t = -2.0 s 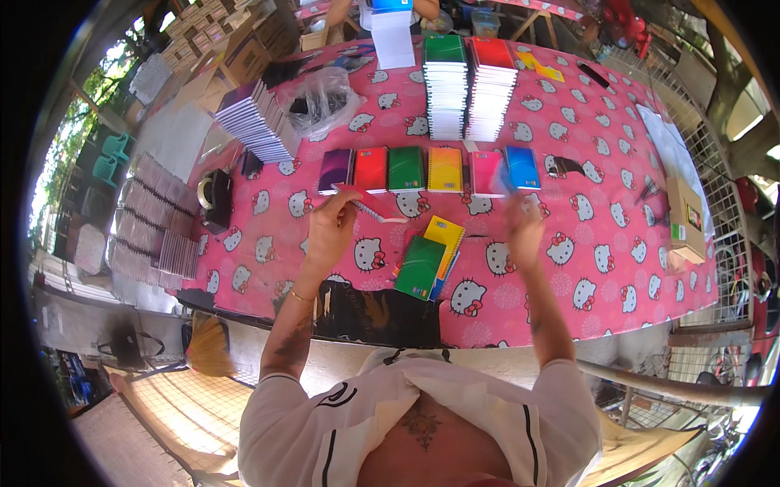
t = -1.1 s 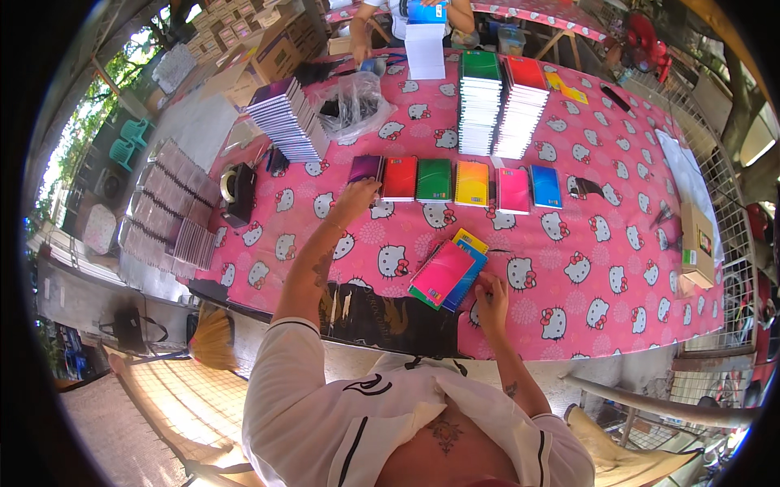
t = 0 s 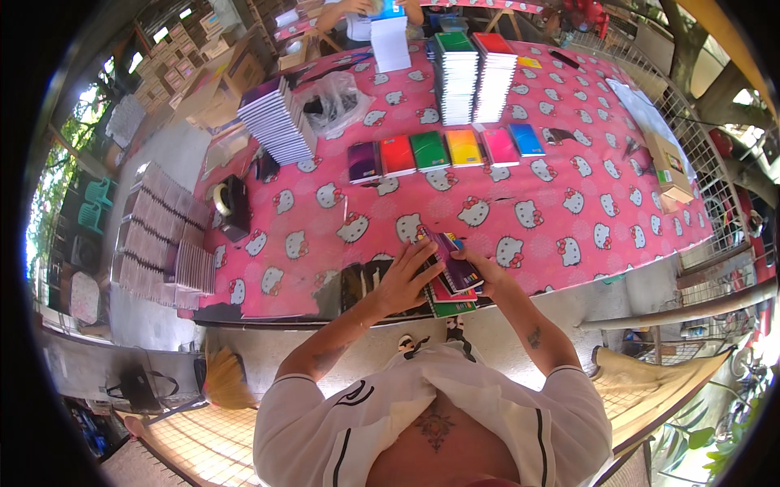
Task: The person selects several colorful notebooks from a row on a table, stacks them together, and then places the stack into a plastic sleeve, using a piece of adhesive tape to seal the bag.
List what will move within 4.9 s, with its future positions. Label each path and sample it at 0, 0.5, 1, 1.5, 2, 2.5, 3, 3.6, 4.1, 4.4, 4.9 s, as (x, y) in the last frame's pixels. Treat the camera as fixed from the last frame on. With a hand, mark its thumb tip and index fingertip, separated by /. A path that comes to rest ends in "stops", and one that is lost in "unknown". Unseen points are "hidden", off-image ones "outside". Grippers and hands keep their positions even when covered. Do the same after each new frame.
stack of colorful spiral notebooks: (448, 270) (428, 264) (428, 263) (434, 266) (406, 263) (292, 257) (306, 249) (299, 251) (299, 251) (307, 247) (306, 249)
clear plastic sleeve: hidden hidden hidden hidden hidden (321, 245) (320, 245) (312, 249) (303, 240) (306, 238) (312, 239)
left hand: (429, 291)/(442, 263) (426, 283)/(417, 240) (434, 284)/(420, 242) (445, 283)/(425, 227) (403, 268)/(382, 238) (280, 245)/(288, 255) (294, 232)/(298, 247) (287, 291)/(286, 287) (277, 251)/(279, 251) (273, 227)/(274, 228) (314, 204)/(313, 204)
right hand: (458, 251)/(448, 255) (434, 280)/(457, 234) (417, 279)/(438, 239) (417, 281)/(436, 242) (412, 272)/(431, 235) (347, 275)/(345, 240) (340, 244)/(345, 241) (339, 296)/(338, 291) (314, 277)/(309, 264) (302, 282)/(298, 262) (303, 281)/(298, 263)

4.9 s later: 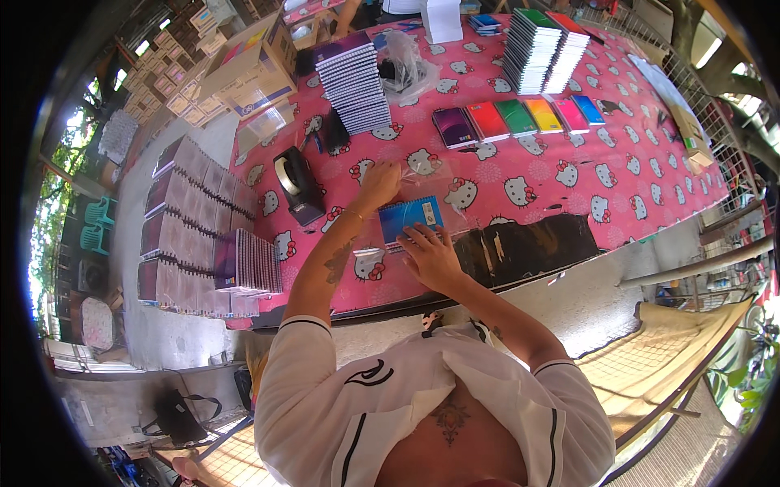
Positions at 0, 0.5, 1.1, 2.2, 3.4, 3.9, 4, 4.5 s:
left hand: (400, 174)/(398, 175) (400, 190)/(399, 185) (405, 232)/(407, 224) (303, 218)/(304, 219) (405, 235)/(402, 222) (297, 203)/(289, 204) (295, 201)/(294, 204) (309, 221)/(310, 218)
right hand: (409, 259)/(403, 239) (411, 259)/(403, 238) (413, 263)/(405, 239) (426, 242)/(420, 230) (415, 169)/(412, 183) (430, 209)/(423, 197) (429, 208)/(423, 196) (394, 235)/(385, 212)

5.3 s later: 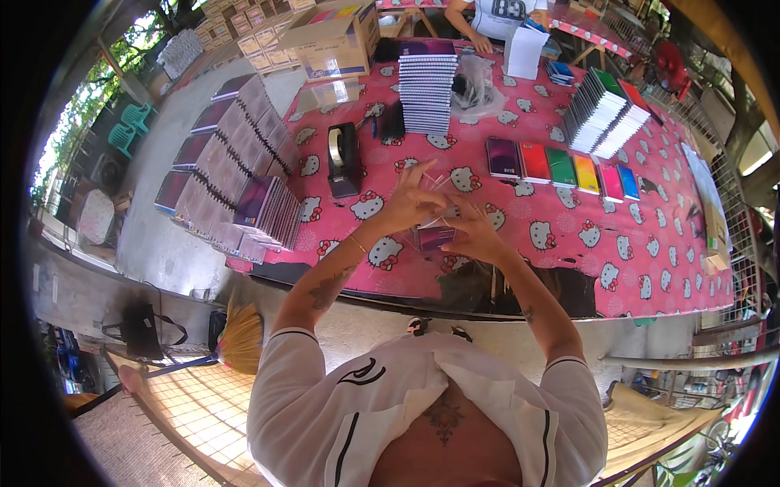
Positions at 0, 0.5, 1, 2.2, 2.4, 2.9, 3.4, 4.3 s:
stack of colorful spiral notebooks: (434, 229) (432, 225) (434, 223) (430, 218) (434, 218) (435, 219) (436, 217) (449, 221)
clear plastic sleeve: (434, 222) (433, 218) (434, 218) (430, 216) (434, 216) (435, 217) (436, 215) (450, 218)
left hand: (434, 205)/(442, 196) (429, 200)/(430, 191) (419, 204)/(423, 189) (327, 172)/(319, 173) (335, 175)/(337, 174) (421, 198)/(415, 191) (437, 198)/(432, 189) (421, 204)/(420, 194)
right hand: (447, 248)/(443, 221) (436, 190)/(431, 187) (436, 209)/(429, 189) (436, 208)/(444, 192) (444, 208)/(451, 193) (446, 210)/(454, 195) (448, 206)/(456, 195) (464, 212)/(465, 193)

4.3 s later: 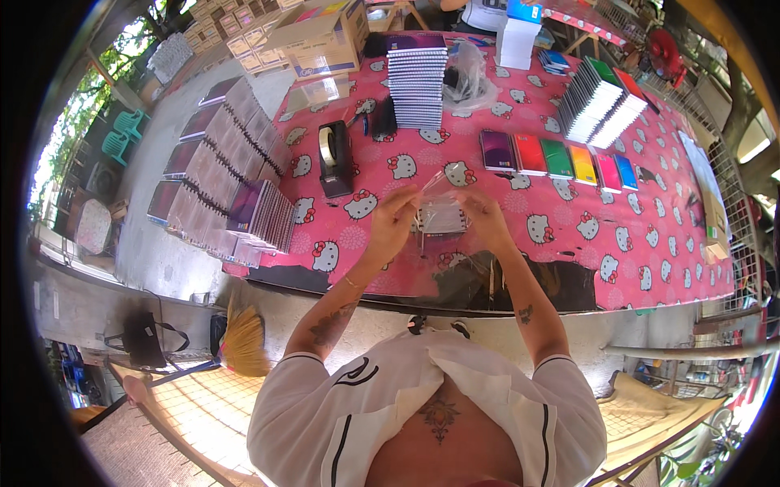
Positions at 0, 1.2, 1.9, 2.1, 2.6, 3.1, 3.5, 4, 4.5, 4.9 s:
left hand: (410, 203)/(409, 193) (411, 207)/(419, 200) (441, 206)/(437, 167) (427, 215)/(432, 194) (428, 203)/(433, 188) (424, 218)/(429, 194) (431, 225)/(433, 216) (426, 228)/(432, 213) (429, 207)/(424, 191) (323, 169)/(323, 173)
right hand: (454, 209)/(455, 189) (424, 230)/(426, 208) (442, 227)/(444, 208) (441, 207)/(442, 191) (434, 192)/(436, 170) (441, 225)/(441, 205) (442, 229)/(443, 219) (443, 226)/(442, 217) (445, 219)/(451, 203) (445, 213)/(450, 202)

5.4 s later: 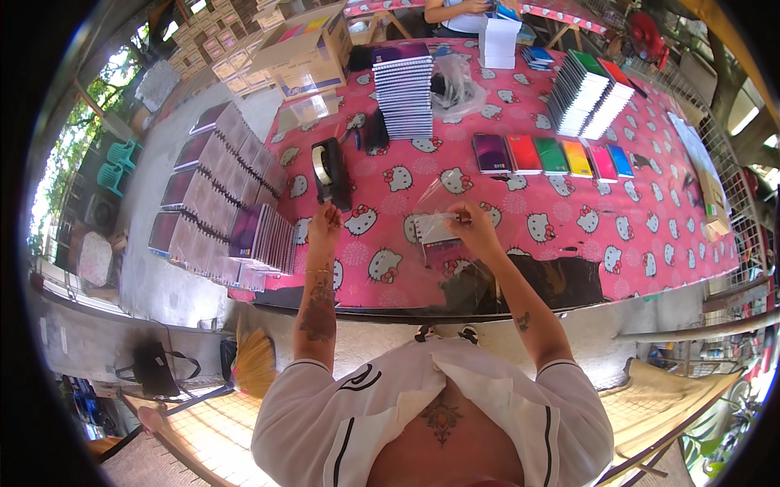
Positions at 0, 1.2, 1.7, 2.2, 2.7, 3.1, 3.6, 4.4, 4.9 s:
stack of colorful spiral notebooks: (439, 235) (434, 232) (376, 221) (235, 225) stops
clear plastic sleeve: (439, 233) (434, 230) (376, 221) (235, 225) stops
clear plastic sleeve: hidden hidden (402, 240) (402, 240) (404, 233) (431, 225) (654, 164) stops
pink spiral notebook: (602, 162) (602, 162) (602, 162) (602, 162) (602, 162) (602, 162) (606, 160) (578, 244) (571, 236)
blue spiral notebook: (620, 161) (620, 161) (620, 161) (620, 161) (620, 161) (620, 161) (624, 157) (610, 230) (615, 224)
left hand: (326, 202)/(329, 204) (429, 212)/(429, 216) (358, 227)/(341, 214) (249, 241)/(225, 234) (401, 257)/(390, 235) (417, 250)/(398, 227) (600, 190)/(604, 173) (578, 216)/(577, 209) (528, 170)/(528, 156)
right hand: (447, 222)/(451, 212) (441, 221)/(444, 206) (437, 268)/(442, 235) (425, 275)/(424, 244) (419, 266)/(419, 238) (557, 217)/(561, 197) (607, 172)/(612, 164) (595, 224)/(589, 216) (571, 181)/(568, 168)

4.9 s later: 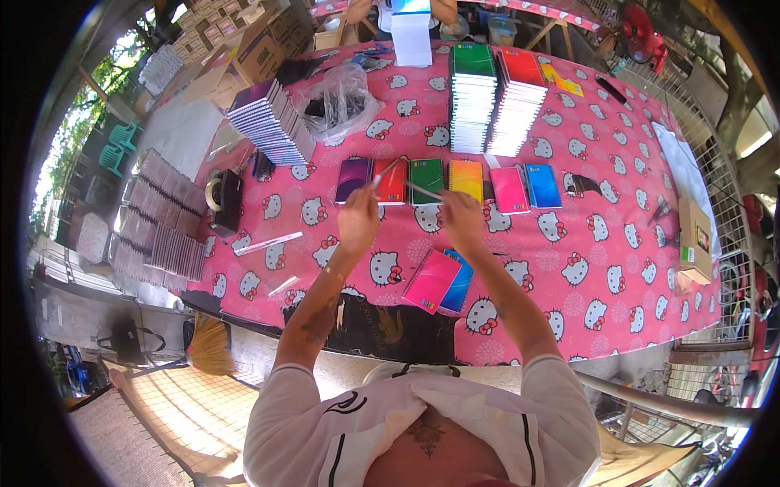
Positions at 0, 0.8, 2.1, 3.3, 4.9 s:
red spiral notebook: (385, 174) (408, 307) stops
green spiral notebook: (425, 190) (451, 273) hidden hidden hidden
yellow spiral notebook: (466, 179) (473, 223) (436, 305) stops
green spiral notebook: (425, 175) (425, 181) (428, 274) (428, 274) hidden
purple spiral notebook: (353, 179) (353, 179) (441, 211) (511, 247) (518, 251)
red spiral notebook: (392, 184) (392, 184) (382, 180) (380, 186) (431, 275)
left hand: (376, 202)/(377, 187) (419, 199)/(423, 181) (390, 197)/(390, 177) (372, 189)/(367, 168) (358, 193)/(352, 180)
right hand: (446, 212)/(440, 197) (484, 239)/(479, 226) (450, 227)/(455, 212) (517, 252)/(529, 233) (512, 248)/(531, 226)

